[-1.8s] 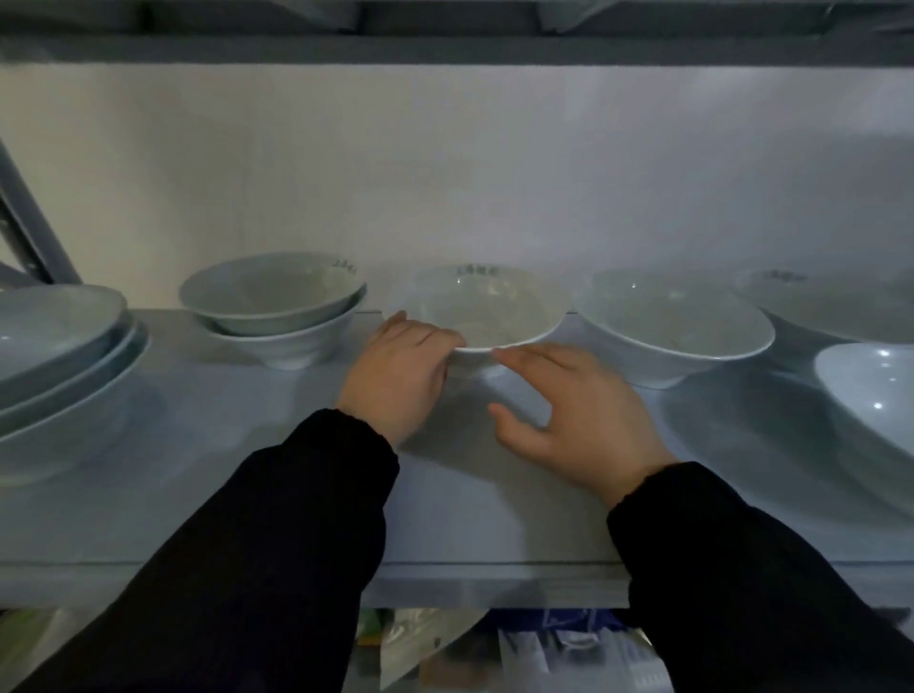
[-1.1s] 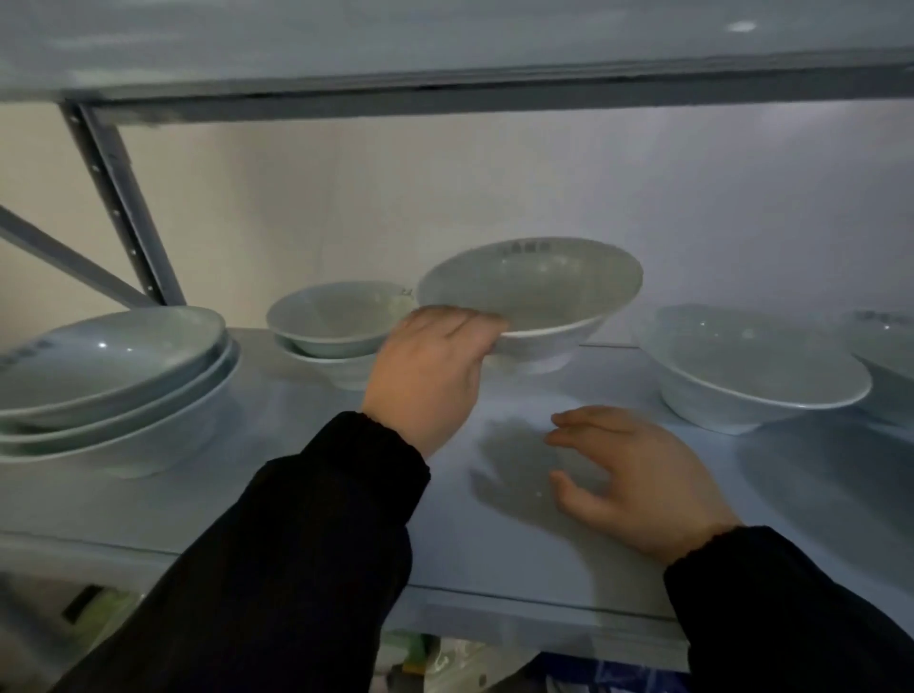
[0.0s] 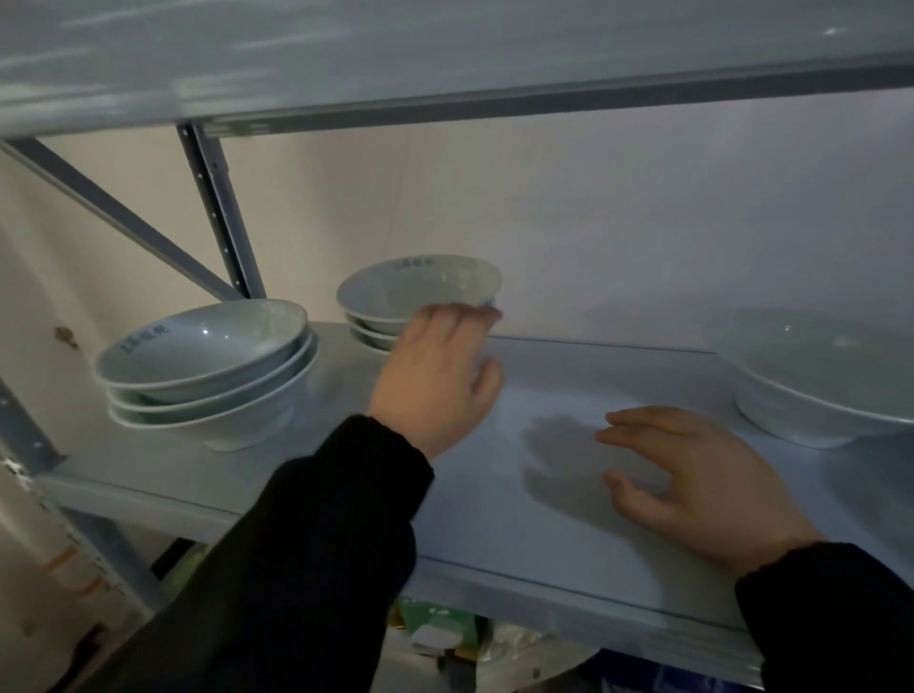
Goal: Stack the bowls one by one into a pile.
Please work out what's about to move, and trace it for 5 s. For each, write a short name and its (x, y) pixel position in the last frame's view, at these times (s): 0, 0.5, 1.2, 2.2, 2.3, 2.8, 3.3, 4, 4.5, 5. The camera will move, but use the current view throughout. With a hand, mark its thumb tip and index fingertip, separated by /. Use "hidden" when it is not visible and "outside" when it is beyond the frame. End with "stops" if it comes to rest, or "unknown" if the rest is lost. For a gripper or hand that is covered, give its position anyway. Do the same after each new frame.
white ceramic bowl: (825, 379) (825, 379) (825, 379) (684, 388) (707, 421) stops
white ceramic bowl: outside outside outside outside outside outside outside (707, 357) (725, 381) (725, 381)
left hand: (482, 361)/(482, 318) (572, 435)/(570, 399) (580, 442)/(577, 419) (582, 458)/(582, 435) (586, 459)/(585, 432) (911, 592)/(874, 510) (913, 605)/(827, 520) (617, 529)/(602, 484) (619, 501)/(611, 460) outside
right hand: (610, 477)/(602, 444) (618, 476)/(609, 431) (689, 433)/(679, 383) (708, 456)/(714, 390) (791, 475)/(802, 397) outside outside (743, 398)/(735, 394) (725, 447)/(715, 364) outside

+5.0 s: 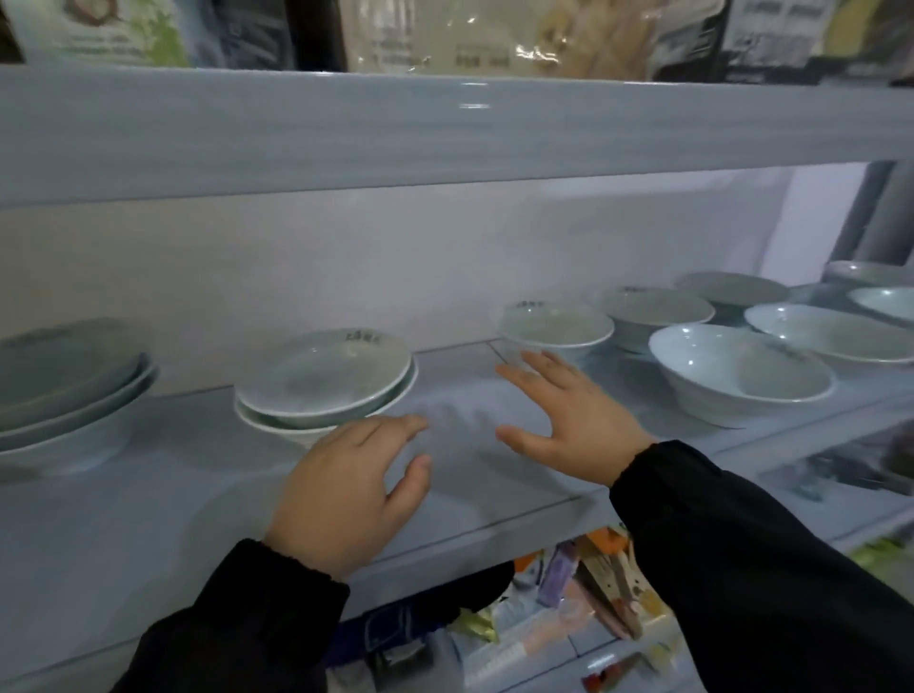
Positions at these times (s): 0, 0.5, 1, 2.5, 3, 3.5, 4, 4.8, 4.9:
white ceramic bowl: (554, 330) (554, 330) (554, 330) (324, 357) (339, 355) stops
white ceramic bowl: (740, 373) (740, 373) (740, 373) (740, 373) (740, 373) (740, 373) (740, 373) (750, 356) (743, 339)
left hand: (419, 454)/(422, 425) (662, 386)/(649, 360) (540, 325)/(532, 307) (284, 409)/(298, 407) (350, 379)/(328, 369) (498, 381)/(484, 324) (659, 421)/(637, 369) (681, 390)/(639, 349) (667, 381)/(625, 341)
right hand: (500, 426)/(500, 359) (579, 449)/(562, 387) (591, 455)/(567, 395) (475, 407)/(460, 348) (488, 412)/(475, 356) (573, 407)/(574, 347) (742, 430)/(731, 370) (747, 390)/(742, 394) (743, 376)/(739, 382)

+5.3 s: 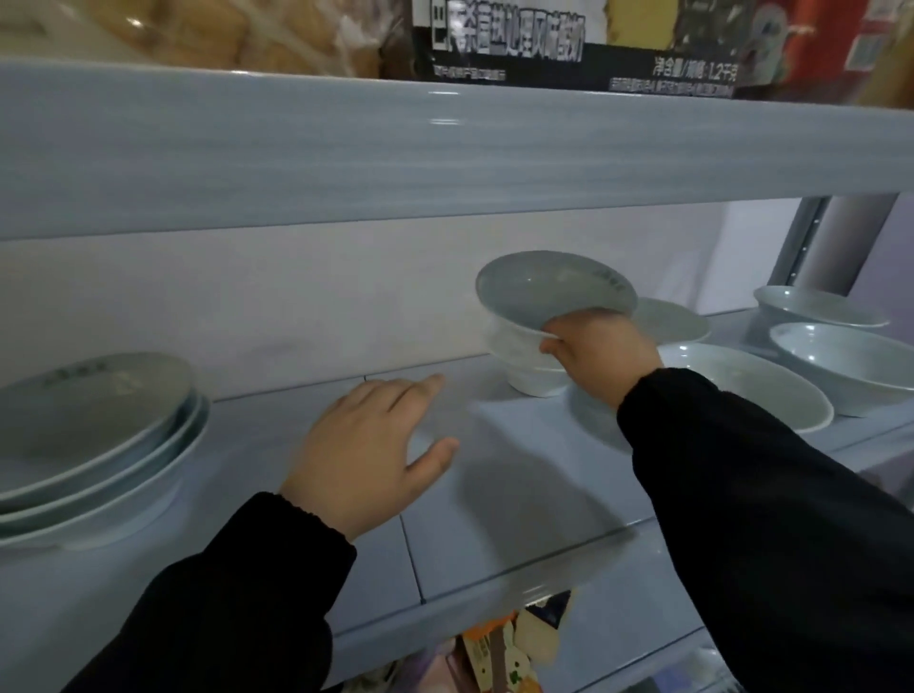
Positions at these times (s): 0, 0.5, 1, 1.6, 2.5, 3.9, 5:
white ceramic bowl: (554, 299) (542, 329) stops
white ceramic bowl: (848, 366) (848, 366) (848, 366) (848, 366) (859, 361) (747, 376) (837, 360)
left hand: (449, 436)/(433, 381) (450, 423)/(441, 373) (487, 423)/(477, 372) (699, 440)/(674, 381) (782, 421)/(737, 371) (697, 397)/(657, 359) (882, 360)/(801, 329)
right hand: (548, 339)/(551, 345) (528, 359)/(550, 374) (555, 381)/(566, 321) (768, 441)/(769, 370) (864, 392)/(862, 399) (776, 428)/(771, 432) (880, 377)/(813, 329)

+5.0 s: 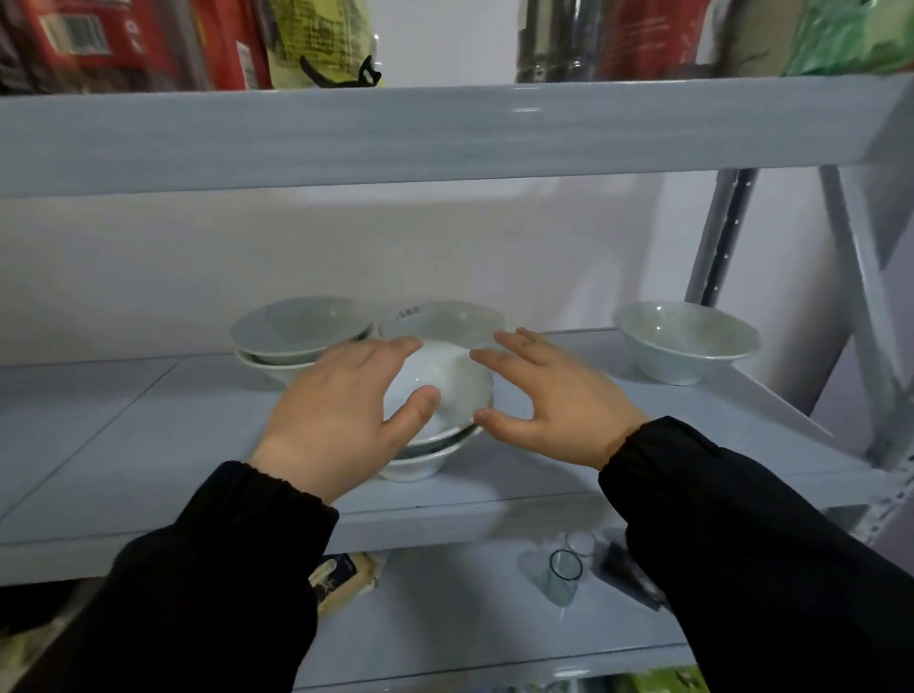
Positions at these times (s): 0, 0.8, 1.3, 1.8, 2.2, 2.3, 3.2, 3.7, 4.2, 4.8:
white ceramic bowl: (443, 321) (443, 321) (455, 322) (488, 325) (492, 257) (449, 267) (409, 377) (399, 374) stops
white ceramic bowl: (685, 340) (685, 340) (685, 340) (685, 340) (685, 340) (685, 340) (685, 340) (685, 340) (685, 340) (653, 308)
left hand: (429, 388)/(413, 344) (558, 320)/(534, 290) (503, 357)/(492, 339) (515, 355)/(518, 343) (506, 298)/(525, 279) (469, 312)/(482, 303) (477, 402)/(432, 440) (589, 378)/(552, 313) (661, 386)/(622, 331) (643, 370)/(596, 329)
right hand: (479, 411)/(475, 347) (584, 395)/(557, 342) (652, 351)/(607, 306) (657, 354)/(612, 309) (631, 352)/(585, 302) (618, 358)/(569, 305) (546, 400)/(499, 345) (601, 381)/(573, 327) (682, 373)/(673, 326) (668, 330)/(652, 330)

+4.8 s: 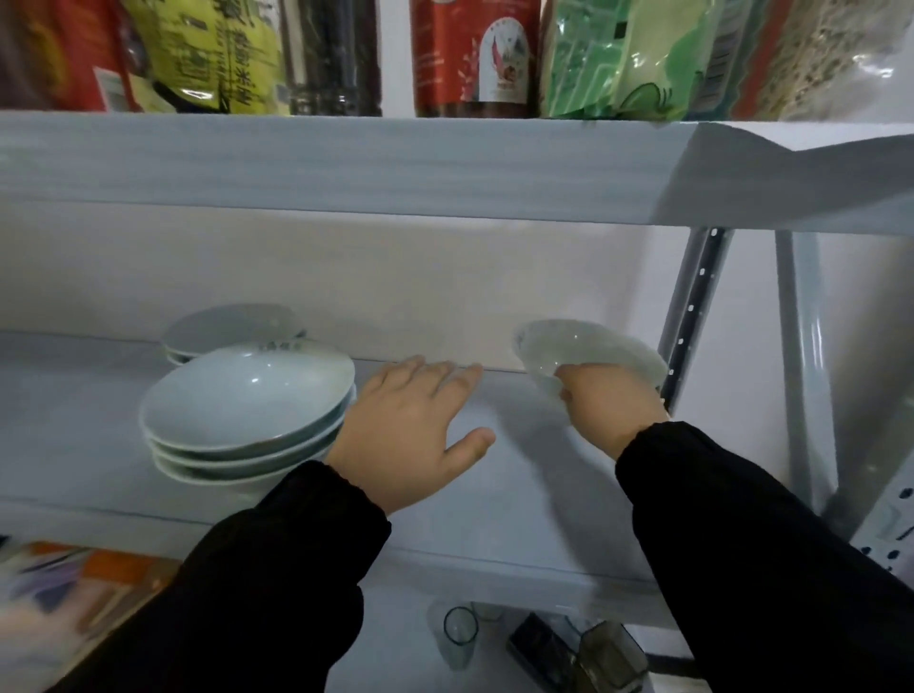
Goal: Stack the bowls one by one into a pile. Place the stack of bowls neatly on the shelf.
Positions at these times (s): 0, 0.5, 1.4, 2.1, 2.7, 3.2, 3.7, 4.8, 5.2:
white ceramic bowl: (236, 479) (236, 479) (236, 479) (236, 479) (236, 479) (236, 479) (248, 481) (349, 448) (347, 446)
white ceramic bowl: (243, 457) (243, 457) (243, 457) (243, 457) (243, 457) (243, 457) (253, 456) (355, 426) (353, 425)
white ceramic bowl: (247, 397) (247, 397) (247, 397) (247, 397) (247, 397) (247, 397) (237, 394) (353, 370) (354, 371)
white ceramic bowl: (588, 360) (378, 269) (225, 290) (237, 317) stops
left hand: (484, 428)/(466, 375) (187, 386)/(200, 323) outside (33, 351)/(82, 317) outside/(28, 328) (40, 406)/(121, 353) (113, 458)/(165, 351) (293, 423)/(298, 348) (294, 423)/(300, 352)
right hand: (578, 388)/(565, 385) (344, 293)/(347, 302) (168, 306)/(181, 313) (179, 342)/(220, 344) (81, 359)/(134, 309) (149, 409)/(214, 355) (220, 438)/(332, 365) (355, 443)/(411, 371) (360, 440)/(413, 367)

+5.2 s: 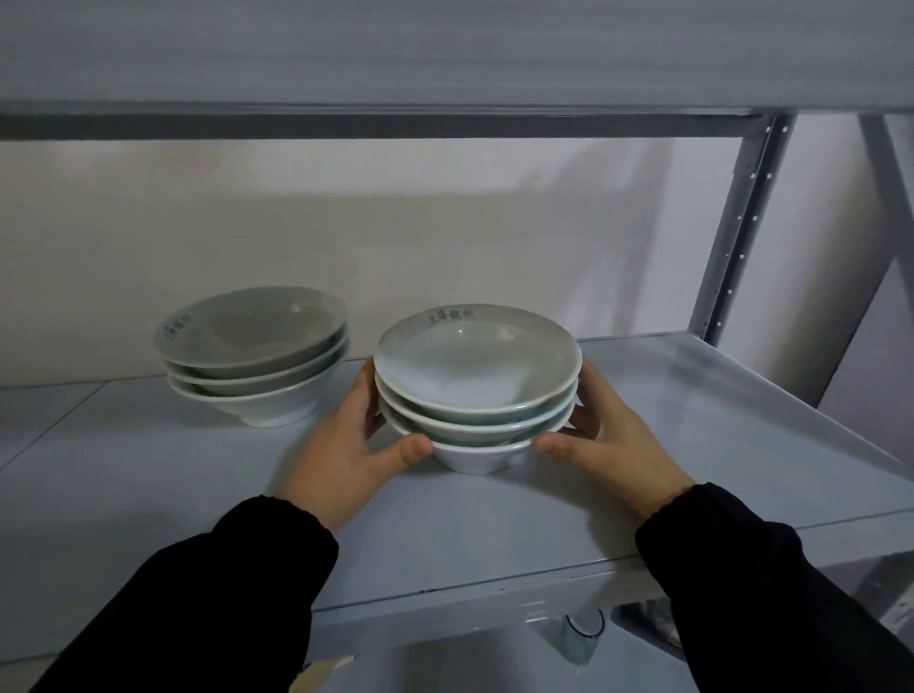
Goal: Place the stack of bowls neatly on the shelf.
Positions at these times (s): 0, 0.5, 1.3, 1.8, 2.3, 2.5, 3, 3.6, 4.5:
white ceramic bowl: (257, 380) (257, 380) (257, 380) (257, 380) (264, 386) (267, 387) (236, 410) (225, 436) (226, 440)
white ceramic bowl: (266, 406) (266, 406) (266, 406) (266, 406) (270, 409) (273, 412) (242, 437) (231, 462) (232, 466)
white ceramic bowl: (251, 332) (251, 332) (251, 332) (251, 332) (255, 330) (256, 330) (224, 347) (213, 365) (213, 368)
left hand: (435, 441)/(398, 351) (432, 432)/(397, 356) (327, 429)/(306, 342) (48, 358)/(70, 291) (191, 390)/(160, 331) (186, 400)/(193, 345) (171, 434)/(167, 377) (110, 458)/(135, 402) (112, 458)/(110, 376)
right hand: (534, 443)/(553, 346) (535, 434)/(556, 348) (571, 363)/(605, 306) (202, 339)/(266, 238) (232, 363)/(316, 320) (258, 374)/(298, 326) (209, 417)/(253, 342) (228, 430)/(288, 353) (210, 454)/(288, 357)

